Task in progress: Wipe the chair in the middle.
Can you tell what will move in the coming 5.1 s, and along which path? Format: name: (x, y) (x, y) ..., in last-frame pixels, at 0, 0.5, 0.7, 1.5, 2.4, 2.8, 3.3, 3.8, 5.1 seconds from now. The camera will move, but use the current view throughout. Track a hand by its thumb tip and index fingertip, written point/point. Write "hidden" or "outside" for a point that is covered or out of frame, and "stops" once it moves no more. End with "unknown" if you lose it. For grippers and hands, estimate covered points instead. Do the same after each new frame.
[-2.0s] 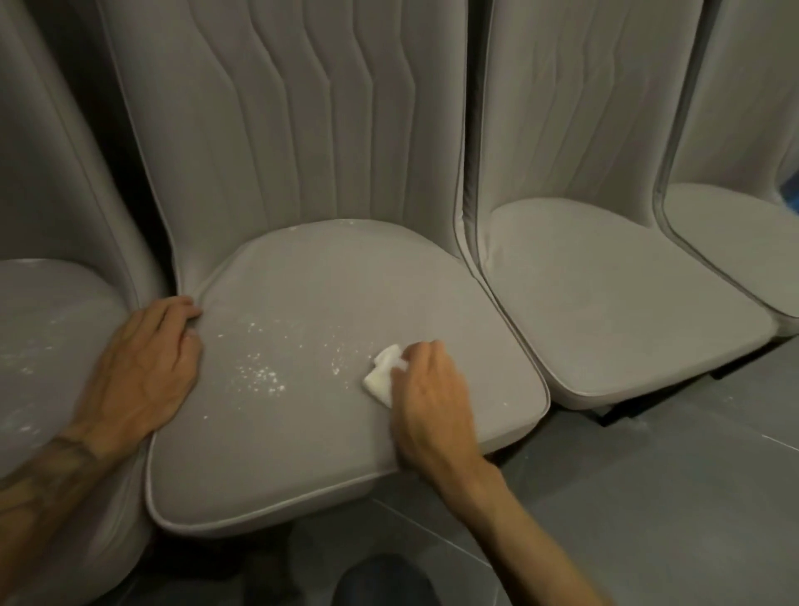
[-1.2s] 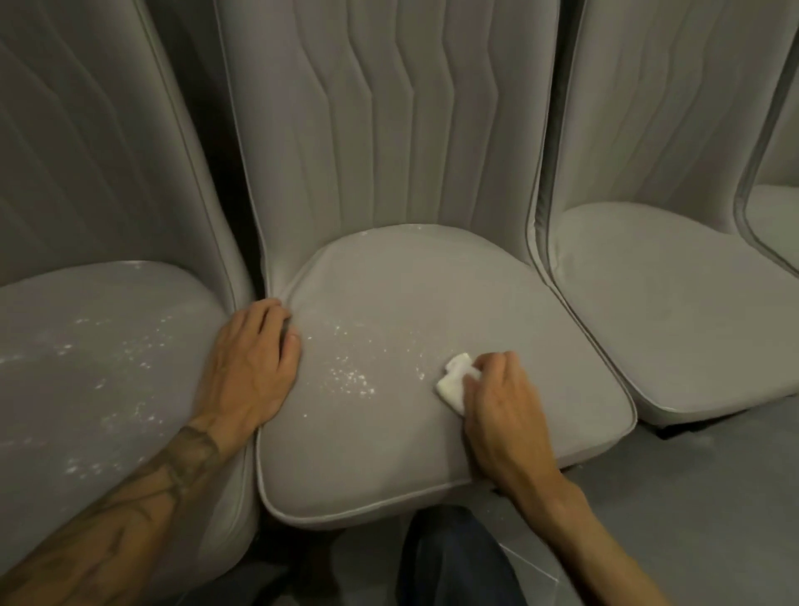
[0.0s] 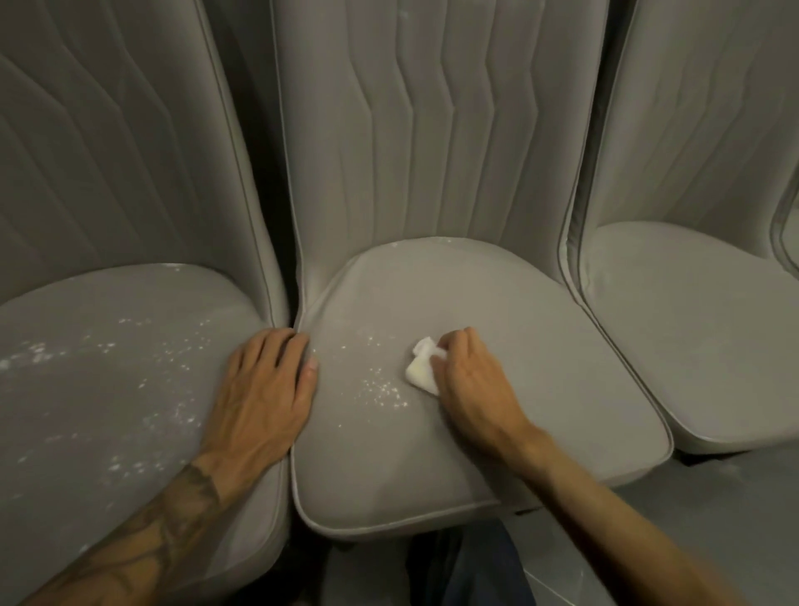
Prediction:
small white cleaning wipe: (424, 366) (422, 317) (375, 353) (328, 330) (313, 353) (362, 342) (322, 444) (379, 386) (373, 499)
left hand: (306, 363)/(299, 347) (304, 361)/(298, 346) (302, 360)/(299, 345) (291, 364)/(290, 343) (281, 371)/(286, 351) (285, 369)/(287, 350) stops
right hand: (441, 359)/(444, 356) (438, 305)/(443, 301) (389, 343)/(394, 339) (334, 316)/(341, 314) (314, 336)/(322, 331) (368, 324)/(376, 322) (331, 423)/(337, 424) (387, 372)/(393, 372) (385, 479)/(392, 478)

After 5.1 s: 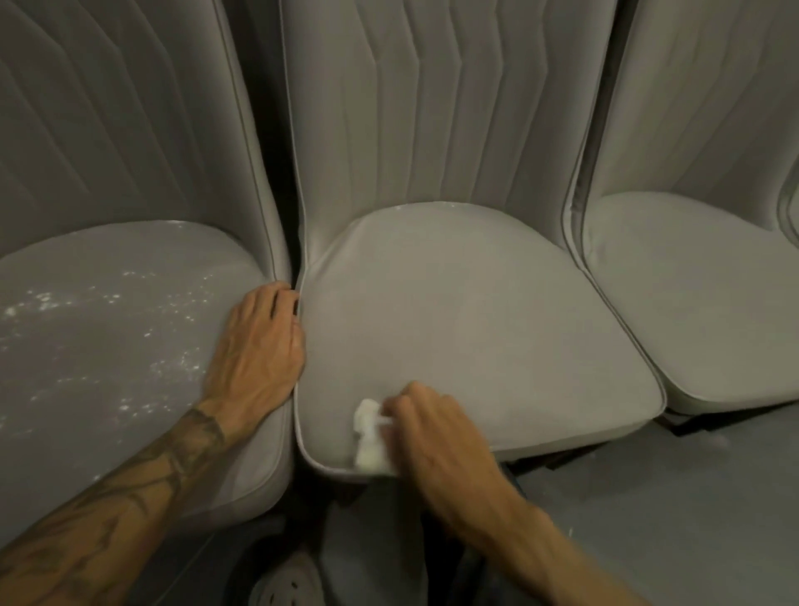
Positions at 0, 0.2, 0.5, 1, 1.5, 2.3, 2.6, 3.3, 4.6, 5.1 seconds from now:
small white cleaning wipe: (373, 439) (370, 428) (380, 413) (511, 236) (473, 213) (438, 206) (453, 207) (400, 210) (351, 227) (339, 248)
left hand: (290, 322)/(290, 311) (289, 322)/(289, 309) (291, 320)/(289, 305) (318, 275)/(318, 268) (338, 261)/(325, 254) (334, 260)/(322, 252) (333, 260)/(322, 252) (332, 261)/(322, 253) (329, 265)/(320, 256) (323, 267)/(321, 257)
right hand: (385, 420)/(392, 421) (381, 420)/(392, 421) (391, 403)/(398, 403) (532, 226)/(540, 232) (485, 209)/(495, 211) (458, 205)/(457, 200) (473, 206)/(472, 201) (420, 200)/(415, 200) (365, 212)/(367, 217) (344, 229)/(345, 236)

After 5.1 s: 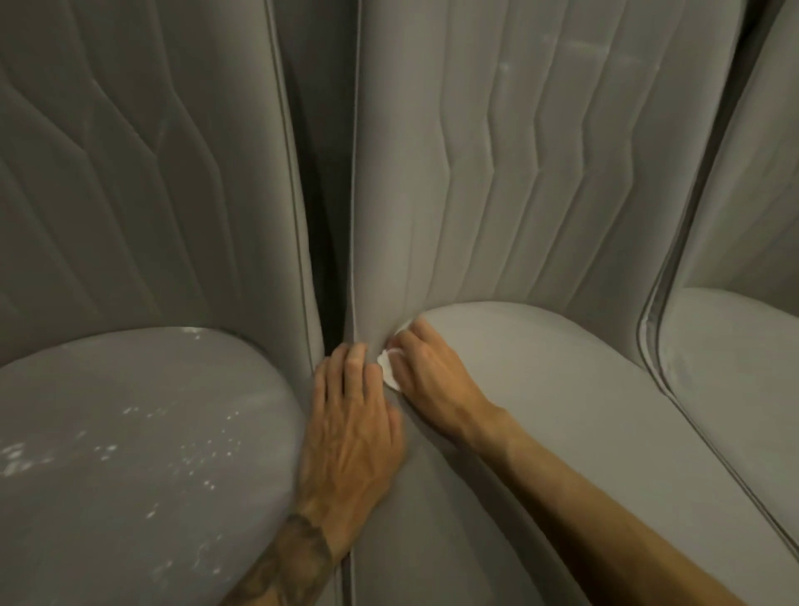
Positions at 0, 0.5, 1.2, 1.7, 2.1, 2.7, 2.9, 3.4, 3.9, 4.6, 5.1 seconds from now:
small white cleaning wipe: (390, 366) (497, 311) (453, 312) (417, 326) (523, 169) (629, 2) (581, 88) outside outside outside (581, 11)
left hand: (376, 399)/(369, 380) (394, 395)/(374, 349) (397, 395)/(373, 354) (399, 334)/(384, 297) (417, 153)/(408, 78) (439, 42)/outside (440, 42)/outside (432, 48)/outside stops
right hand: (397, 346)/(395, 350) (525, 311)/(522, 307) (483, 307)/(476, 302) (430, 305)/(428, 313) (544, 158)/(543, 147) outside (600, 79)/(601, 75) outside outside outside (598, 18)/(603, 26)

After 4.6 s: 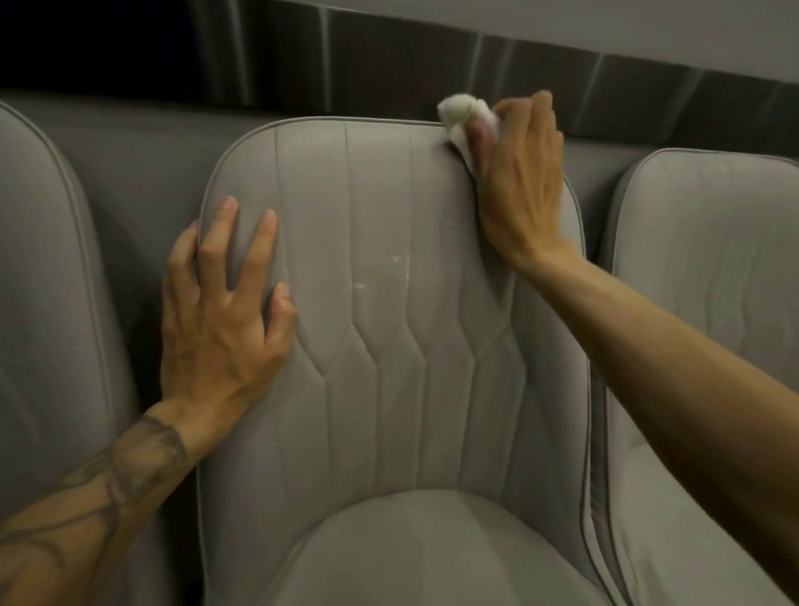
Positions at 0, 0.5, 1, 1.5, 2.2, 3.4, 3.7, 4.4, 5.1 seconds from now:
small white cleaning wipe: (468, 125) (427, 230) (406, 360) (413, 337) (393, 434) (413, 196) (390, 199) (369, 176) (308, 295)
left hand: (275, 285)/(257, 214) (275, 284)/(256, 215) (276, 282)/(256, 213) (273, 283)/(257, 214) (270, 279)/(253, 211) (271, 282)/(255, 213) (268, 280)/(254, 212) (263, 283)/(255, 213) (252, 290)/(255, 213)
right hand: (475, 123)/(492, 129) (440, 237)/(452, 238) (415, 362)/(426, 353) (422, 334)/(435, 325) (406, 424)/(418, 418) (426, 197)/(443, 204) (401, 197)/(423, 206) (376, 178)/(401, 182) (319, 290)/(342, 286)

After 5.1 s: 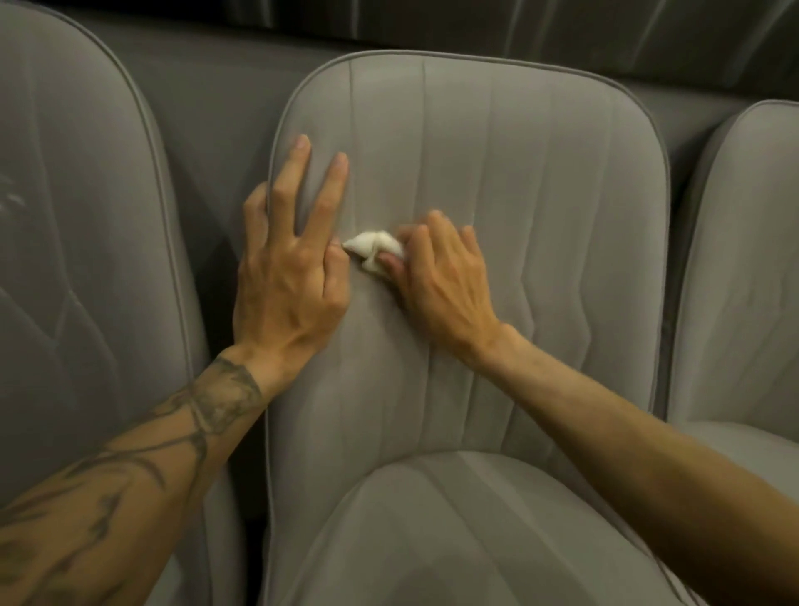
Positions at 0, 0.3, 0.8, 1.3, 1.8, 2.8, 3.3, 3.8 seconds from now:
small white cleaning wipe: (376, 249) (374, 288) (376, 320) (392, 267) (364, 345) (369, 302) (317, 195) (296, 234)
left hand: (324, 239)/(331, 156) (323, 236)/(331, 157) (322, 237)/(330, 160) (321, 237)/(327, 160) (324, 238)/(330, 159) (320, 236)/(319, 154) (297, 260)/(266, 187) (279, 367)/(258, 307)
right hand: (388, 243)/(409, 241) (381, 283)/(401, 282) (382, 315)/(401, 310) (406, 258)/(421, 264) (370, 341)/(388, 341) (376, 298)/(387, 304) (320, 197)/(352, 206) (302, 233)/(338, 240)

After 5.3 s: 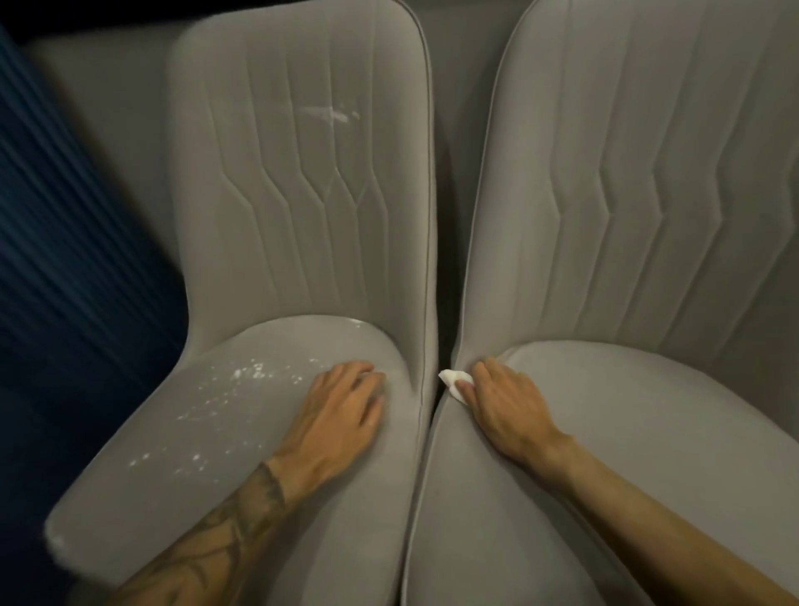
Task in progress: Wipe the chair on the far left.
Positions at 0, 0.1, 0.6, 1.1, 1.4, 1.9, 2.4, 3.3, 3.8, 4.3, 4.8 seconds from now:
small white cleaning wipe: (456, 382) (455, 383) (359, 387) (342, 366) (303, 376) (350, 349) (345, 335) (268, 352) (339, 346) (321, 370) (289, 396)
left hand: (377, 398)/(381, 377) (344, 391)/(346, 375) (246, 365)/(253, 355) (215, 357)/(237, 351) (211, 354)/(234, 350) (209, 356)/(228, 354) (205, 355)/(222, 356) (201, 359)/(212, 354) stops
right hand: (463, 379)/(478, 386) (462, 377)/(478, 387) (361, 385)/(380, 390) (339, 368)/(360, 376) (304, 377)/(320, 388) (351, 351)/(365, 360) (347, 338)/(358, 345) (267, 356)/(283, 364) (340, 347)/(358, 357) (317, 374)/(332, 386) (286, 402)/(301, 415)

